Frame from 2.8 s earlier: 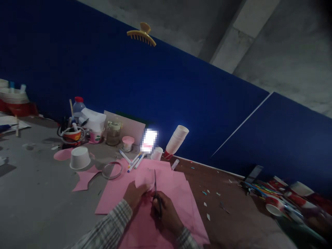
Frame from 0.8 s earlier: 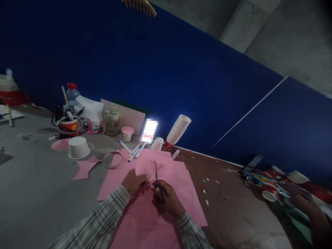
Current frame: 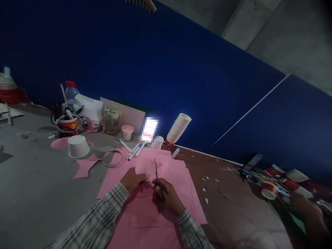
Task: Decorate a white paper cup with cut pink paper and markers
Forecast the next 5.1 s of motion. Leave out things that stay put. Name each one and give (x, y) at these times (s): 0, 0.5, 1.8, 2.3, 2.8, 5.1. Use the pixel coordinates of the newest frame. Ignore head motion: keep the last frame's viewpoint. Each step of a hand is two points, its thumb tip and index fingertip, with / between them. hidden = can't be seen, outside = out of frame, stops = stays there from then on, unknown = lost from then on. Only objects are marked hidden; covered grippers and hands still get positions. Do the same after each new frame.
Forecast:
black-handled scissors: (157, 181) (157, 181) (158, 182) (157, 182) (158, 182) (167, 174)
right hand: (154, 185)/(153, 185) (154, 185)/(153, 185) (154, 189)/(154, 188) (154, 187)/(153, 186) (154, 187)/(153, 187) (159, 182)/(162, 172)

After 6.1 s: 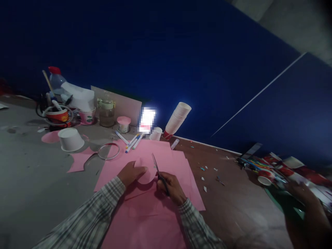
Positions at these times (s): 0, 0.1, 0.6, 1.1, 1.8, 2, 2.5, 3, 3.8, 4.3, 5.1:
black-handled scissors: (160, 175) (160, 175) (159, 175) (159, 175) (170, 162) (167, 163) (167, 164) (167, 165) (166, 165) (167, 167) (164, 165)
pink paper circle: (145, 172) (145, 172) (145, 172) (144, 171) (150, 176) (151, 178) (150, 176) (150, 177) (150, 176) (148, 174) (144, 164)
left hand: (147, 169)/(146, 172) (147, 169)/(145, 172) (146, 170)/(145, 172) (146, 170)/(145, 171) (151, 174)/(152, 175) (152, 176)/(153, 177) (152, 174)/(152, 175) (151, 175)/(151, 177) (151, 175)/(151, 176) (150, 171)/(150, 172) (145, 161)/(142, 168)
right hand: (156, 181)/(153, 178) (155, 180)/(154, 179) (155, 181)/(154, 179) (154, 182)/(154, 178) (162, 167)/(165, 159) (159, 170)/(163, 161) (160, 170)/(164, 161) (160, 172)/(164, 163) (159, 172)/(164, 160) (163, 172)/(165, 165) (164, 173)/(167, 162)

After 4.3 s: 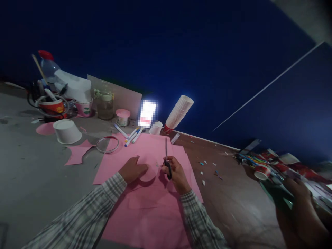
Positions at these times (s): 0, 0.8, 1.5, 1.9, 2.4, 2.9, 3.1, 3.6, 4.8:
pink paper circle: (148, 168) (144, 158) (152, 166) (151, 162) (153, 166) (146, 169) stops
white marker with blue end: (121, 131) (121, 131) (121, 131) (121, 131) (121, 131) (121, 131) (121, 131) (120, 123) (169, 163)
left hand: (150, 165)/(150, 166) (145, 155)/(142, 161) (152, 165)/(149, 162) (149, 162)/(146, 162) (150, 165)/(145, 167) (142, 165)/(146, 165) (142, 168)/(144, 156) (143, 164)/(144, 157) (163, 173)/(159, 181)
right hand: (163, 167)/(165, 159) (164, 167)/(167, 157) (164, 167)/(161, 161) (165, 168)/(160, 161) (175, 159)/(170, 155) (139, 134)/(138, 134) (127, 135)/(128, 131) (127, 132)/(124, 127) (168, 160)/(164, 166)

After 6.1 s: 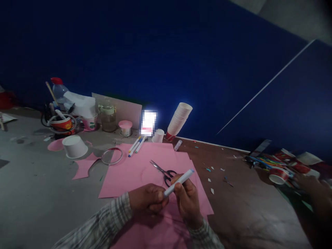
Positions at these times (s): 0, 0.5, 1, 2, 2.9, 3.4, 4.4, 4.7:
white marker with blue end: (179, 182) (175, 175) (176, 176) (187, 172) (175, 172) (169, 172) (165, 173) (165, 173)
left hand: (166, 192)/(162, 203) (171, 192)/(174, 197) (172, 185)/(169, 198) (141, 169)/(145, 170) (147, 184)/(148, 177) stops
right hand: (176, 180)/(171, 184) (173, 174)/(166, 179) (175, 170)/(167, 177) (181, 169)/(179, 167) unknown

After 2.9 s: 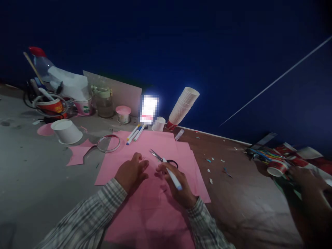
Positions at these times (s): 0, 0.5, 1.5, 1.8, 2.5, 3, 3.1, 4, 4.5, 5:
white marker with blue end: (175, 163) (169, 163) (165, 163) (165, 163) (179, 159) (181, 159) (179, 160) (170, 165) stops
blue marker cap: hidden hidden hidden hidden hidden (149, 167) (149, 169) (150, 173) (153, 174) (155, 172)
left hand: (145, 173)/(147, 166) (145, 174)/(147, 165) (146, 174)/(147, 165) (146, 174)/(146, 166) (145, 168)/(147, 157) (152, 169)/(155, 157) (155, 173)/(157, 160) (154, 177)/(159, 164) (153, 172)/(162, 165) (154, 170)/(158, 156)

